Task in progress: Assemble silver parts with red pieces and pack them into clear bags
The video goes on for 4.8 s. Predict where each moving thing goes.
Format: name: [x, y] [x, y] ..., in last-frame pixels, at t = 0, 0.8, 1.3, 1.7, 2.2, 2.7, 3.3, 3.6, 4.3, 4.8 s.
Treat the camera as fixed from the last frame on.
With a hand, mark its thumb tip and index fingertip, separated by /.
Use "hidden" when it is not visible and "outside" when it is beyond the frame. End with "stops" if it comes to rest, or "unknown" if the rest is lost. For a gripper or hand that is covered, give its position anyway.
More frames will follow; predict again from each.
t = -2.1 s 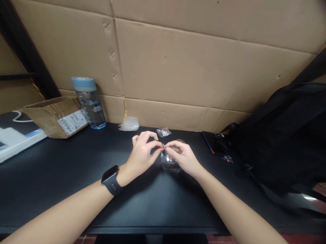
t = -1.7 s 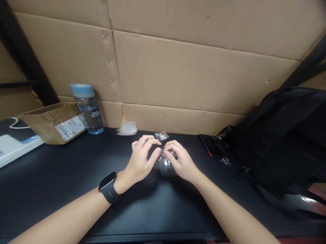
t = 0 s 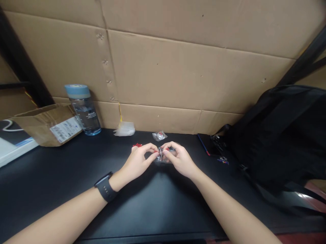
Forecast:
silver disc: [159, 153] [162, 153] [167, 147] [175, 146] [174, 163] [169, 160] [164, 155] [164, 151] [163, 153] [161, 153]
silver disc with red piece: [162, 154] [164, 153] [168, 147] [177, 146] [176, 163] [171, 160] [166, 154] [165, 151] [164, 153] [163, 153]
small clear plastic bag: [163, 159] [163, 159] [163, 159] [168, 162] [164, 156] [164, 155] [164, 158] [165, 159] [165, 160] [162, 151]
left hand: [159, 153]/[159, 154] [159, 154]/[159, 154] [158, 153]/[158, 153] [162, 175]/[166, 171] [160, 177]/[168, 167] [160, 177]/[168, 167] [160, 178]/[169, 168] [160, 180]/[169, 170] [156, 163]/[157, 160] [153, 153]/[149, 152]
right hand: [164, 151]/[163, 152] [165, 150]/[159, 145] [165, 152]/[164, 141] [172, 153]/[172, 144] [173, 170]/[173, 164] [176, 167]/[170, 157] [167, 157]/[166, 153] [168, 154]/[167, 152] [170, 158]/[169, 155] [170, 155]/[171, 152]

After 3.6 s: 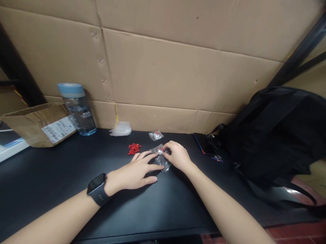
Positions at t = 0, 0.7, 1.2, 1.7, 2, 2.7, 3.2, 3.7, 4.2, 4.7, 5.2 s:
silver disc: [160, 150] [160, 152] [159, 152] [159, 152] [160, 152] [159, 152] [158, 148] [133, 132] [139, 139] [140, 138] [140, 136]
silver disc with red piece: [161, 150] [160, 152] [159, 152] [159, 152] [159, 152] [159, 152] [158, 148] [134, 132] [139, 139] [140, 138] [140, 136]
small clear plastic bag: [161, 158] [161, 159] [158, 150] [159, 152] [159, 152] [158, 152] [157, 148] [132, 132] [139, 139] [140, 138] [140, 136]
left hand: [156, 179]/[165, 169] [152, 162]/[153, 160] [150, 152]/[145, 151] [155, 160]/[160, 155] [153, 161]/[158, 151] [149, 155]/[153, 146] [153, 151]/[151, 142] [130, 134]/[125, 125] [135, 138]/[135, 138] [140, 146]/[142, 142] [140, 144]/[142, 140]
right hand: [164, 153]/[164, 151] [166, 157]/[165, 153] [166, 154]/[167, 151] [163, 155]/[159, 152] [164, 156]/[158, 150] [163, 156]/[159, 146] [161, 156]/[162, 141] stops

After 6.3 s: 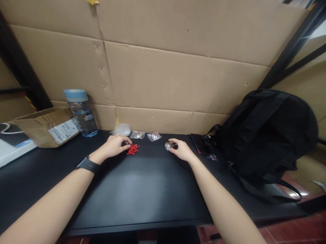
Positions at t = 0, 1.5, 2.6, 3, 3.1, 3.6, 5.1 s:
silver disc: [168, 146] [168, 137] [153, 146] [152, 146] [152, 145] [152, 147] [153, 162]
small red piece: hidden [137, 140] [148, 146] [153, 149] [154, 149] [153, 149] [156, 161]
left hand: [130, 145]/[130, 145] [137, 142]/[135, 143] [149, 148]/[152, 149] [149, 147]/[151, 147] [149, 147]/[150, 147] [148, 147]/[150, 147] [130, 139]/[133, 139]
right hand: [169, 149]/[168, 141] [169, 142]/[168, 137] [153, 154]/[156, 145] [155, 152]/[157, 143] [156, 151]/[157, 142] [153, 153]/[156, 144] [157, 157]/[158, 159]

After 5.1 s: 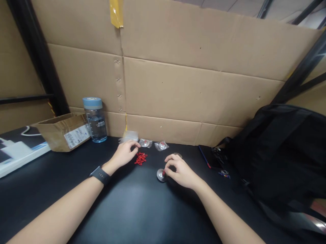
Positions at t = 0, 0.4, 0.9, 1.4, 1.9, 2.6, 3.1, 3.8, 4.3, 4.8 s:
silver disc: [177, 155] [177, 157] [176, 157] [177, 157] [177, 156] [162, 156] [161, 158] [159, 158] [159, 159] [159, 166]
small red piece: hidden hidden hidden [138, 154] [139, 150] [159, 156] [158, 158] [160, 158] [161, 160] [161, 165]
left hand: [139, 148]/[141, 148] [142, 153]/[145, 153] [138, 152]/[142, 153] [137, 154]/[139, 153] [138, 149]/[140, 149] [159, 158]/[160, 162] [157, 159]/[159, 160] [155, 159]/[157, 160] [156, 160]/[158, 161] [155, 159]/[156, 163]
right hand: [165, 169]/[167, 172] [179, 160]/[177, 154] [178, 160]/[176, 154] [178, 160]/[176, 156] [178, 158]/[178, 152] [163, 163]/[169, 155] [160, 168]/[166, 157] [161, 166]/[165, 158] [162, 164]/[163, 161] [164, 163]/[163, 167]

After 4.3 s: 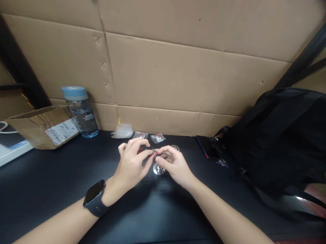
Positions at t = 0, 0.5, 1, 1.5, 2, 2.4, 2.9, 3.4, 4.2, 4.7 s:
silver disc: [159, 169] [159, 169] [159, 169] [158, 168] [158, 157] [157, 156] [158, 158] [167, 157] [164, 162] [164, 162]
small red piece: hidden hidden hidden [161, 165] [162, 155] [161, 155] [162, 156] [171, 158] [168, 161] [168, 161]
silver disc: [154, 152] [154, 160] [156, 161] [152, 156] [153, 155] [155, 156] [156, 158] [164, 158] [161, 163] [161, 162]
small red piece: [156, 153] [156, 159] [158, 159] [149, 153] [150, 152] [151, 153] [152, 155] hidden hidden hidden
left hand: [151, 153]/[153, 155] [149, 153]/[151, 157] [157, 160]/[157, 162] [150, 152]/[150, 154] [151, 153]/[151, 154] [154, 154]/[153, 155] [154, 156]/[154, 157] [128, 146]/[135, 144] [120, 143]/[121, 145] [117, 138]/[119, 137]
right hand: [157, 158]/[158, 154] [159, 157]/[158, 160] [161, 155]/[160, 159] [161, 167]/[160, 167] [161, 156]/[161, 158] [161, 154]/[160, 156] [155, 165]/[155, 152] [161, 167]/[162, 155] [160, 173]/[161, 161] [161, 173]/[161, 161]

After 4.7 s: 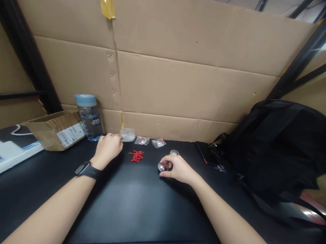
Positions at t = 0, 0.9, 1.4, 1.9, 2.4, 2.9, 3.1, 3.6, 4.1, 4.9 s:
silver disc: [164, 166] [174, 151] [170, 169] [164, 166] [162, 162] [156, 158] [159, 160] [157, 159] [157, 160] [157, 162]
small red piece: [168, 165] [176, 153] hidden hidden hidden hidden hidden hidden hidden hidden
silver disc: [161, 166] [171, 151] [168, 170] [162, 166] [160, 163] [155, 159] [158, 161] [156, 159] [156, 161] [156, 163]
small clear plastic bag: [122, 138] [160, 166] [157, 160] [156, 160] [157, 162] [156, 163] [157, 164] [158, 161] [156, 160] [156, 163]
left hand: [121, 142]/[123, 141] [157, 181]/[158, 181] [154, 177]/[163, 171] [152, 179]/[164, 175] [151, 178]/[165, 176] [152, 182]/[164, 181] [154, 172]/[159, 172] [152, 163]/[150, 163] [152, 161]/[148, 160] [150, 158]/[153, 154]
right hand: [161, 176]/[161, 165] [167, 158]/[170, 148] [168, 180]/[170, 169] [165, 173]/[165, 168] [162, 166]/[164, 159] [161, 161]/[162, 157] [159, 166]/[159, 159] [162, 164]/[163, 163] [164, 161]/[161, 150] [163, 160]/[161, 154]

